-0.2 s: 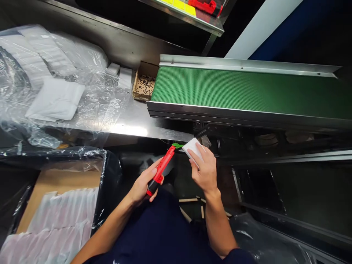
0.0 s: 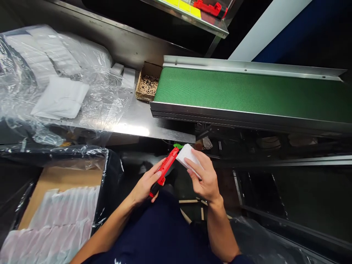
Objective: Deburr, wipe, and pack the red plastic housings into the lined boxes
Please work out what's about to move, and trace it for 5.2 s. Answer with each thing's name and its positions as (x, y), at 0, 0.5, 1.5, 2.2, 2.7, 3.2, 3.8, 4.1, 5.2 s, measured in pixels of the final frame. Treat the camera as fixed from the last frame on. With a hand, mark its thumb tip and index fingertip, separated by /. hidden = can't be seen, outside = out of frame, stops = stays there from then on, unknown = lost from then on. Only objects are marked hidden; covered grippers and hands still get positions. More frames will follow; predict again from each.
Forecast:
red plastic housing with black grip: (164, 171) (164, 174) (166, 171) (161, 164) (141, 160) (117, 165) (136, 163) (142, 167) (148, 168)
small white wiping pad: (188, 158) (182, 160) (181, 164) (171, 175) (166, 146) (159, 134) (154, 124) stops
left hand: (164, 170)/(166, 158) (166, 175)/(165, 161) (166, 175)/(167, 160) (161, 168)/(160, 156) (137, 160)/(139, 149) (115, 168)/(118, 157) (139, 172)/(135, 156) (151, 186)/(141, 159) (144, 194)/(146, 165)
right hand: (190, 168)/(183, 160) (183, 170)/(175, 161) (182, 174)/(177, 166) (174, 186)/(167, 178) (166, 156)/(162, 150) unknown

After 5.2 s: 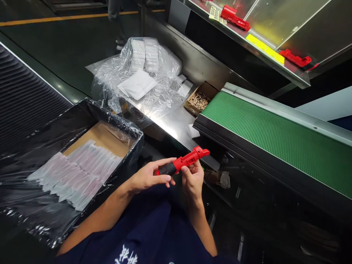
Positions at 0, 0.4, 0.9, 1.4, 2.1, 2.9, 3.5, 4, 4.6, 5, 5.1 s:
red plastic housing with black grip: (181, 162) (183, 162) (175, 173) (163, 181) (151, 184) (147, 178) (131, 173) (139, 167) (167, 173) (205, 179) (209, 185)
left hand: (174, 180)/(179, 159) (172, 174)/(174, 153) (154, 151)/(161, 146) (158, 157)/(166, 147) (166, 169)/(172, 157) (163, 159)/(169, 158) (141, 151)/(151, 156) (151, 146)/(160, 143) (189, 164)/(183, 159) (235, 184)/(218, 175) (242, 187)/(227, 183)
right hand: (181, 166)/(186, 156) (182, 166)/(185, 162) (174, 190)/(168, 183) (155, 193)/(154, 197) (167, 175)/(171, 165) (166, 162)/(163, 162) (170, 136)/(168, 139) (160, 144)/(159, 134) (182, 165)/(188, 169) (215, 176)/(216, 174) (227, 185)/(228, 184)

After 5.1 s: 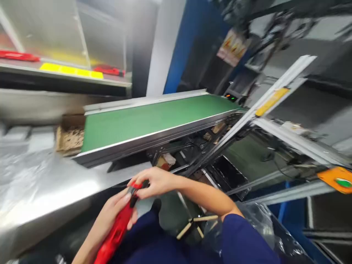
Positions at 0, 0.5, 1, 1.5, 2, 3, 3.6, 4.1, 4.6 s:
red plastic housing with black grip: (119, 224) (112, 230) (93, 255) (76, 260) outside outside (46, 259) outside outside
small white wiping pad: (102, 172) (102, 172) (102, 172) (102, 172) (102, 172) (102, 172) (102, 172) (100, 182) (97, 185)
left hand: (134, 195)/(142, 192) (126, 197)/(133, 202) (113, 211)/(123, 216) (92, 216)/(108, 215) (75, 236)/(97, 224) (27, 241)/(57, 232) outside outside/(58, 256) outside
right hand: (134, 200)/(135, 198) (130, 199)/(135, 202) (116, 215)/(126, 208) (115, 198)/(115, 191) (86, 235)/(88, 227) (90, 242)/(89, 228) (77, 236)/(76, 228) (85, 194)/(88, 185) (83, 196)/(82, 193)

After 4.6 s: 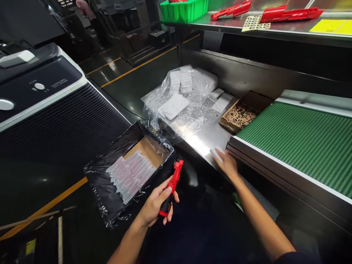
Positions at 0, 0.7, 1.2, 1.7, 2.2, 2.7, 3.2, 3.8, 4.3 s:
red plastic housing with black grip: (172, 188) (178, 202) (173, 201) (152, 178) (148, 169) (153, 167) (167, 188) (156, 172) (174, 151)
small white wiping pad: (218, 155) (199, 175) (200, 189) (200, 185) (201, 191) (200, 193) (186, 183) (216, 178) (222, 144)
left hand: (172, 187)/(176, 175) (178, 210)/(182, 189) (175, 203)/(181, 183) (153, 179)/(159, 191) (144, 164)/(153, 182) (149, 163)/(162, 163) (164, 188)/(176, 175) (153, 173)/(159, 186) (172, 153)/(173, 146)
right hand: (211, 156)/(211, 152) (200, 183)/(193, 174) (199, 198)/(193, 186) (202, 194)/(196, 184) (202, 198)/(200, 187) (201, 200)/(200, 188) (191, 191)/(185, 180) (217, 181)/(215, 173) (215, 150)/(222, 150)

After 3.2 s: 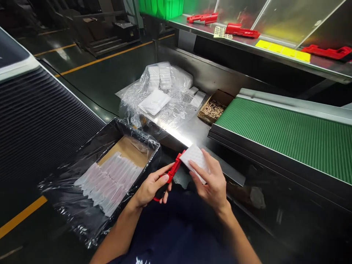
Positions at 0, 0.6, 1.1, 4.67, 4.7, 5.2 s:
red plastic housing with black grip: (169, 176) (157, 163) (168, 142) (303, 263) (307, 258) outside
small white wiping pad: (195, 161) (203, 162) (204, 135) (225, 147) stops
white foam sleeve: (155, 102) (155, 102) (155, 102) (234, 216) (235, 218) (234, 202)
left hand: (169, 175)/(174, 163) (156, 163)/(162, 176) (167, 144)/(165, 138) unknown
right hand: (194, 172)/(188, 163) (205, 165)/(202, 158) (199, 140)/(203, 139) outside/(271, 233) outside/(268, 233) outside/(268, 240)

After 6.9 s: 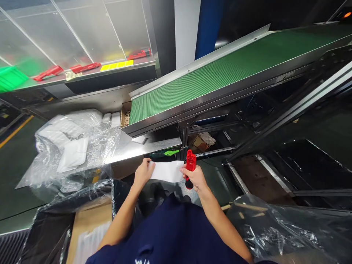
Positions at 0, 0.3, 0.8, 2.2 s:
red plastic housing with black grip: (190, 168) (187, 169) (189, 173) (182, 193)
white foam sleeve: (167, 172) (189, 178) (182, 172) (181, 179)
left hand: (153, 164)/(151, 164) (174, 172)/(171, 173) (174, 176)/(170, 174) (176, 188)/(176, 190)
right hand: (179, 169)/(182, 169) (177, 171)/(180, 172) (179, 171)/(180, 173) (182, 189)/(178, 192)

